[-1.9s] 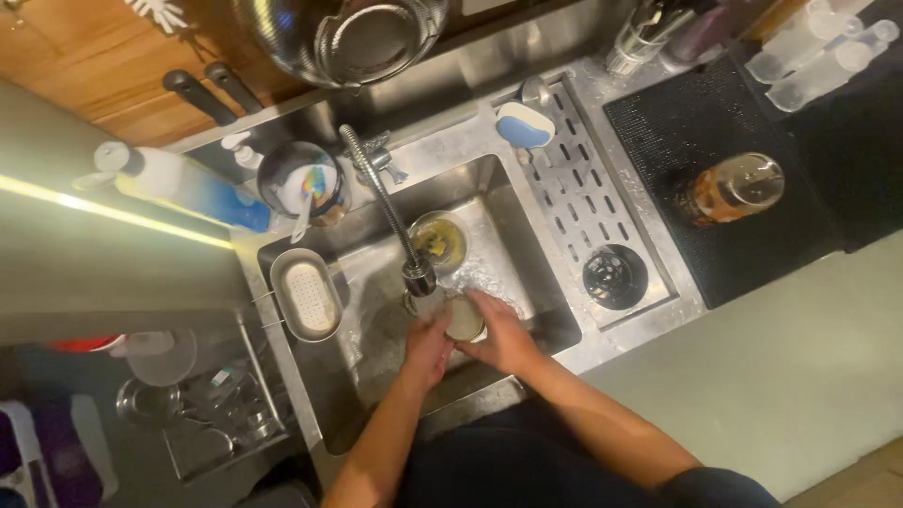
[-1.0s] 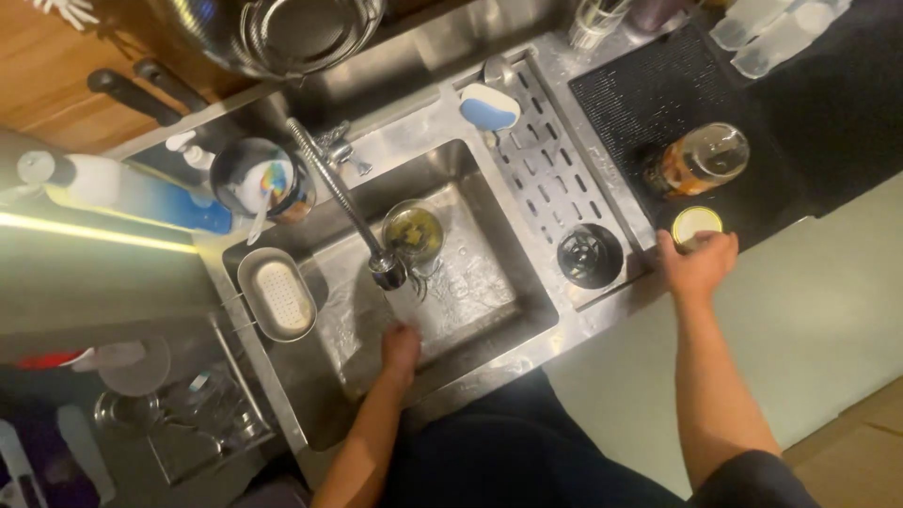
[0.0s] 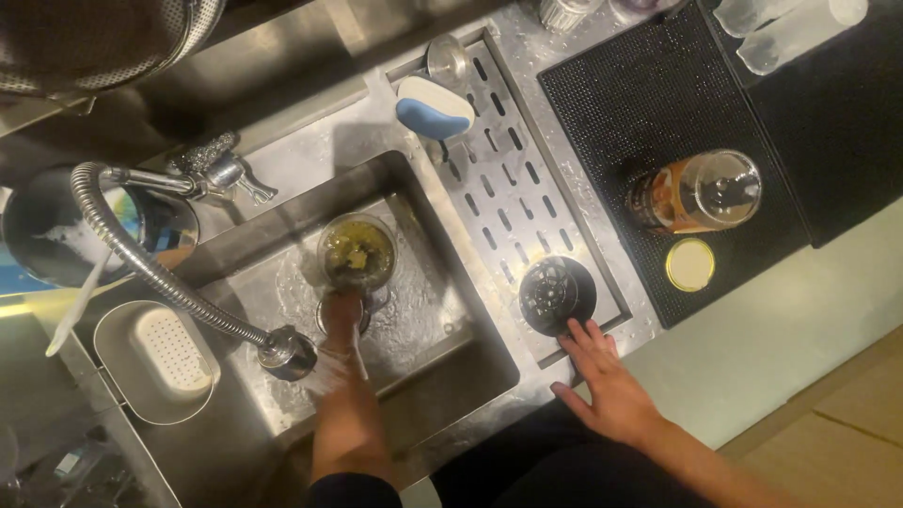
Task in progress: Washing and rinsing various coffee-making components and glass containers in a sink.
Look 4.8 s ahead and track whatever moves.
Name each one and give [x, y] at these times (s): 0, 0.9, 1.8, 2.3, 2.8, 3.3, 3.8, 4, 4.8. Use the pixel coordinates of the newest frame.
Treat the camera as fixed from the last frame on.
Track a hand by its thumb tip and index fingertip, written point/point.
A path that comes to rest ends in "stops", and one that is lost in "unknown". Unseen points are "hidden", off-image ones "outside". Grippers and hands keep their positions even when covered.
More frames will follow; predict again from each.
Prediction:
clear juicer jug with handle: [356, 255] [385, 305] [403, 455] outside [349, 463] outside outside outside outside
round slotted juicer strainer: [356, 251] [385, 300] [387, 452] outside [345, 460] outside outside outside outside
small dark juicer reamer cone: [357, 258] [386, 302] [418, 384] [352, 432] [368, 395] outside outside outside outside
left hand: [350, 278]/[337, 283] [385, 328]/[396, 334] [410, 405]/[420, 403] [351, 436]/[361, 429] [358, 475]/[369, 480] outside outside outside outside
right hand: [557, 387]/[564, 335] [491, 379]/[486, 341] [426, 331]/[410, 314] unknown

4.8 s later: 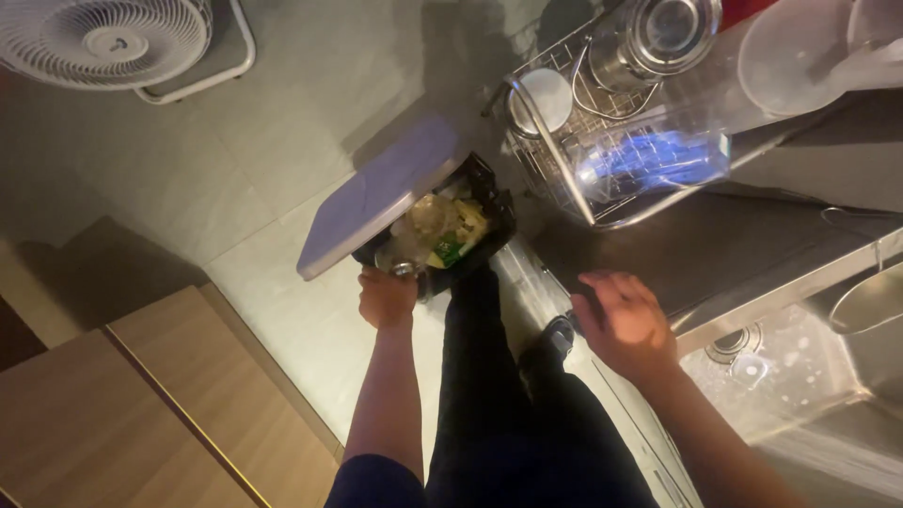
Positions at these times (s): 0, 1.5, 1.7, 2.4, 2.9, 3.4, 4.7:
clear juicer jug with handle: [413, 251] [765, 363] [782, 372] [730, 361] [735, 346] [711, 333] [709, 304]
round slotted juicer strainer: [411, 257] [729, 351] [749, 374] [702, 349] [733, 356] [749, 381] [743, 382]
small dark juicer reamer cone: [405, 268] [783, 382] [790, 405] [653, 405] [686, 420] stops
left hand: [406, 268]/[375, 275] [702, 377]/[684, 345] [736, 396]/[698, 364] [678, 362]/[661, 342] [694, 364]/[669, 340] [690, 351]/[642, 319] [737, 356]/[717, 346]
right hand: [577, 298]/[583, 276] [740, 402]/[792, 358] [745, 422]/[793, 386] [649, 394]/[665, 391] [729, 372]/[738, 350] [740, 385]/[753, 375] [756, 400]/[755, 385]

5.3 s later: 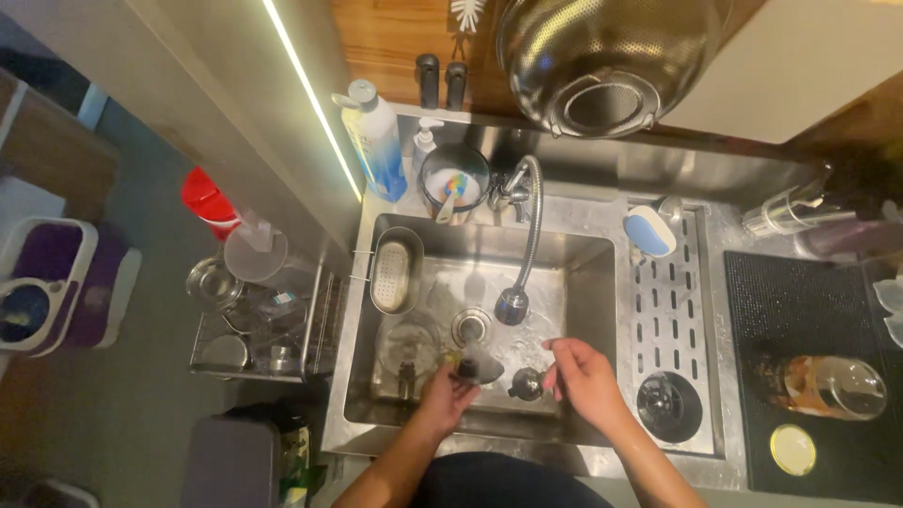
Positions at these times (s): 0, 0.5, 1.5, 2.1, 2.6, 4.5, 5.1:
round slotted juicer strainer: [476, 367] [472, 374] [472, 377] [484, 359] [417, 337] hidden [439, 328]
soapy brown dishcloth: [450, 186] [439, 187] [473, 134] [468, 171] [422, 277] hidden [459, 295]
left hand: [452, 362]/[460, 363] [485, 381]/[463, 358] [455, 351]/[461, 364] [468, 358]/[465, 346] [430, 352]/[418, 332] unknown
right hand: [557, 347]/[546, 346] [429, 208]/[421, 196] [488, 119]/[486, 106] [523, 161]/[521, 115] [434, 297]/[424, 266] [465, 310]/[471, 305] [466, 303]/[472, 288]

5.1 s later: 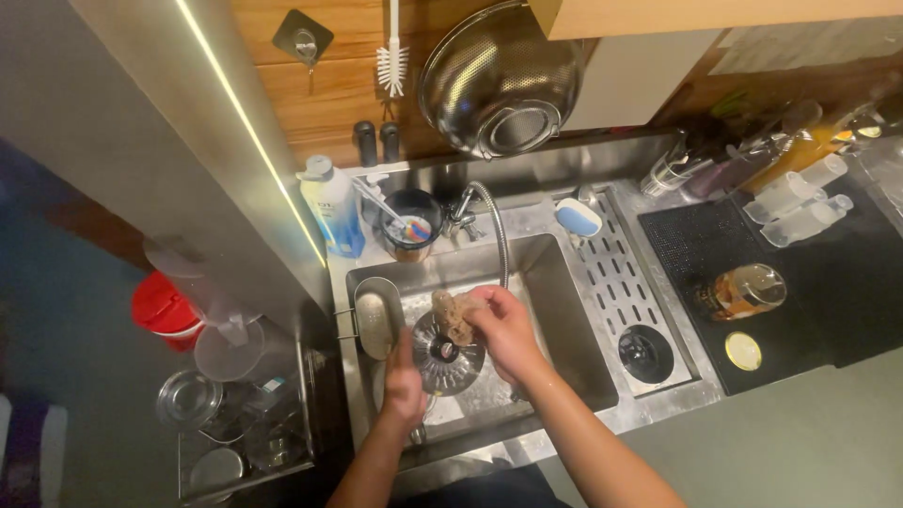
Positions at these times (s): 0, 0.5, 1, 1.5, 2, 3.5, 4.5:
round slotted juicer strainer: [446, 351] [449, 361] [458, 353] [438, 320] [418, 321] [425, 336] [452, 325]
soapy brown dishcloth: [454, 316] [449, 328] [465, 326] [464, 351] [480, 362] [446, 310] [432, 327]
left hand: [402, 333]/[411, 327] [430, 337]/[441, 318] [435, 335]/[447, 315] [411, 317]/[421, 297] [384, 317]/[388, 305] [374, 321]/[401, 332] [416, 324]/[432, 321]
right hand: [473, 312]/[472, 299] [451, 334]/[457, 327] [468, 323]/[475, 320] [467, 371]/[462, 341] [484, 371]/[474, 355] [453, 324]/[459, 307] [436, 360]/[431, 344]

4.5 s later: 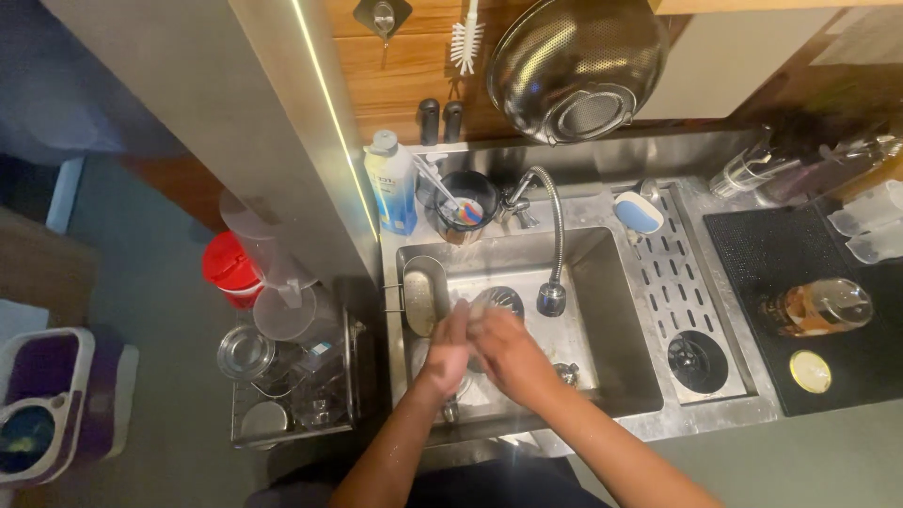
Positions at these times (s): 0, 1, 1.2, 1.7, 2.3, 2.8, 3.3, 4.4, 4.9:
round slotted juicer strainer: [494, 315] [492, 309] [500, 308] [485, 319] [477, 302] [491, 357] [484, 336] [502, 307] [472, 321]
soapy brown dishcloth: [477, 313] [474, 323] [489, 329] [534, 305] [486, 329] [493, 310] [511, 308] [523, 341] [546, 324]
left hand: [459, 309]/[474, 308] [455, 301]/[481, 320] [470, 299]/[487, 322] [450, 296]/[475, 313] [447, 306]/[459, 305] [454, 309]/[473, 324] [459, 310]/[477, 322] [473, 307]/[485, 303] unknown
right hand: [477, 346]/[475, 329] [476, 351]/[470, 334] [485, 332]/[487, 319] [535, 317]/[545, 304] [485, 357]/[476, 336] [510, 333]/[498, 308] [506, 320]/[507, 306] [522, 334]/[517, 333] [541, 327]/[544, 312]

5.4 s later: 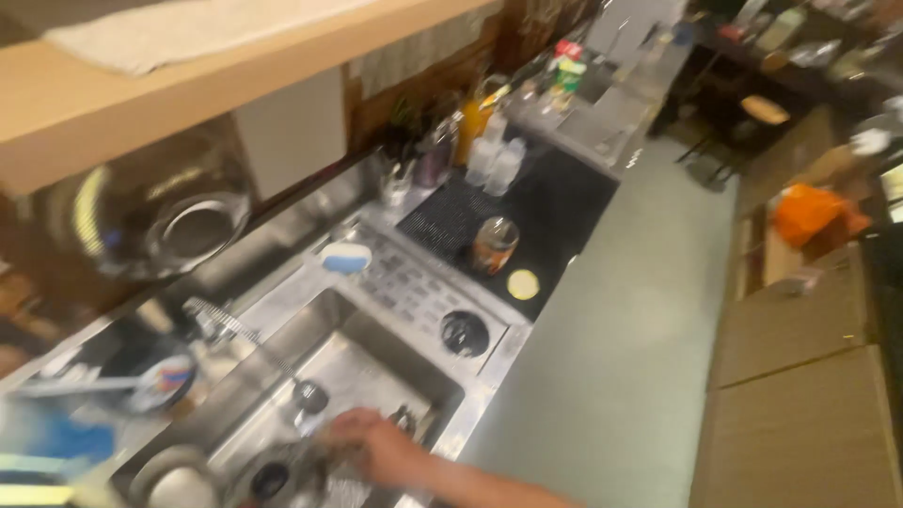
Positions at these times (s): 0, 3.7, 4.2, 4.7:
round slotted juicer strainer: [271, 478] [367, 390] [362, 392] [339, 429]
right hand: [353, 461]/[322, 441] [370, 403]/[375, 392] [354, 435]/[346, 424] [355, 421]/[371, 389]

